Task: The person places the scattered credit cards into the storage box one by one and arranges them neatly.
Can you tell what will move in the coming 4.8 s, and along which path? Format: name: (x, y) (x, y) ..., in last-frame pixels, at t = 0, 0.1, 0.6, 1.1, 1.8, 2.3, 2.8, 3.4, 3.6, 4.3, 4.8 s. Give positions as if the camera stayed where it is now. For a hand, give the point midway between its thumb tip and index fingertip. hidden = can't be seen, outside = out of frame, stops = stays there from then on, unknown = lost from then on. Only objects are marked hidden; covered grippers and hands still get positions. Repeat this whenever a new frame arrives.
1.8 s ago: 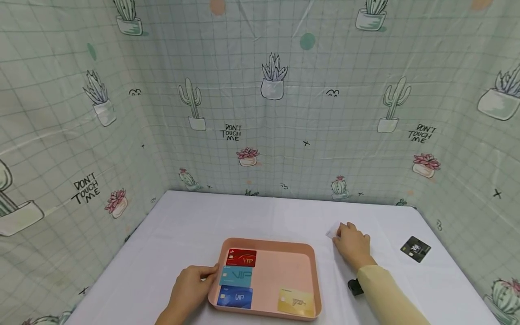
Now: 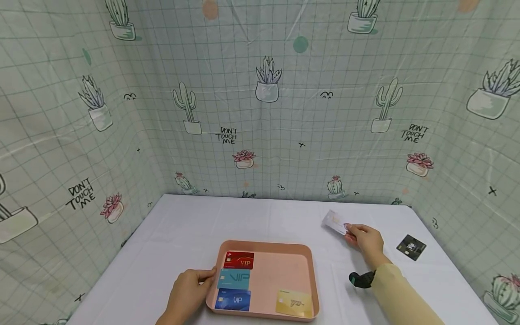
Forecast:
pale lavender VIP card: (336, 222) (335, 224) (334, 226) (330, 225) (324, 228) (319, 230) (314, 232) (309, 236) (307, 238) (302, 244) (299, 253)
right hand: (350, 226) (350, 226) (349, 229) (345, 226) (339, 228) (333, 229) (329, 231) (323, 233) (321, 235) (317, 240) (311, 247)

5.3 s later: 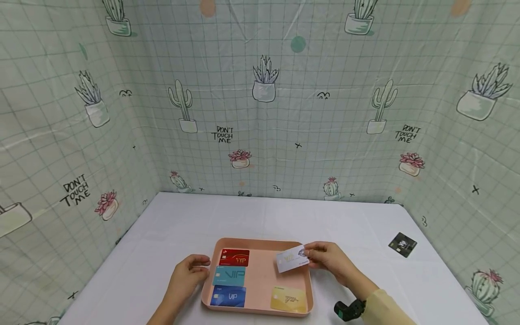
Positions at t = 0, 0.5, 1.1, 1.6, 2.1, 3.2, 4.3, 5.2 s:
pale lavender VIP card: (292, 258) (291, 267) (290, 268) (289, 269) (288, 280) (288, 276) (291, 279) (291, 279)
right hand: (304, 249) (301, 251) (301, 254) (300, 256) (298, 265) (291, 296) (314, 249) (386, 237)

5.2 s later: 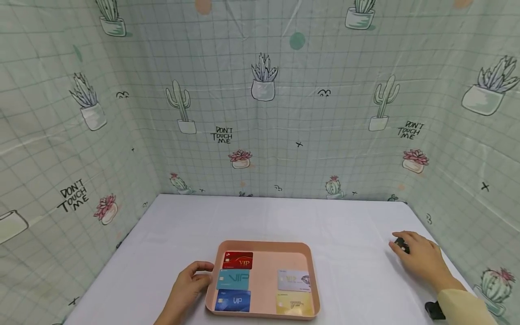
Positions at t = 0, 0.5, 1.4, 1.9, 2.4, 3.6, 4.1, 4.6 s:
black VIP card: (404, 245) (407, 244) (409, 254) hidden hidden (359, 234) (349, 234) (336, 234)
right hand: (390, 236) (404, 241) (413, 249) unknown

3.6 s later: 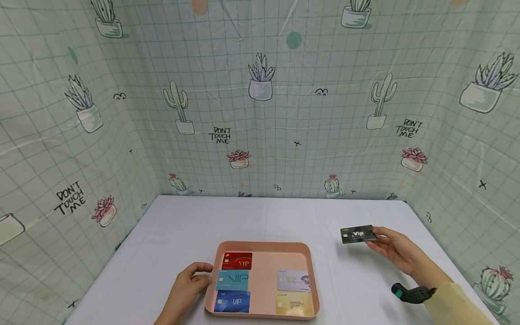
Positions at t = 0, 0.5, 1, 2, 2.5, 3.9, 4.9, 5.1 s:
black VIP card: (358, 234) (348, 234) (335, 234) (311, 247) (301, 253) (289, 258) (283, 261) (283, 260)
right hand: (371, 227) (361, 226) (349, 227) (326, 239) (315, 246) (303, 249) (295, 254) (292, 263)

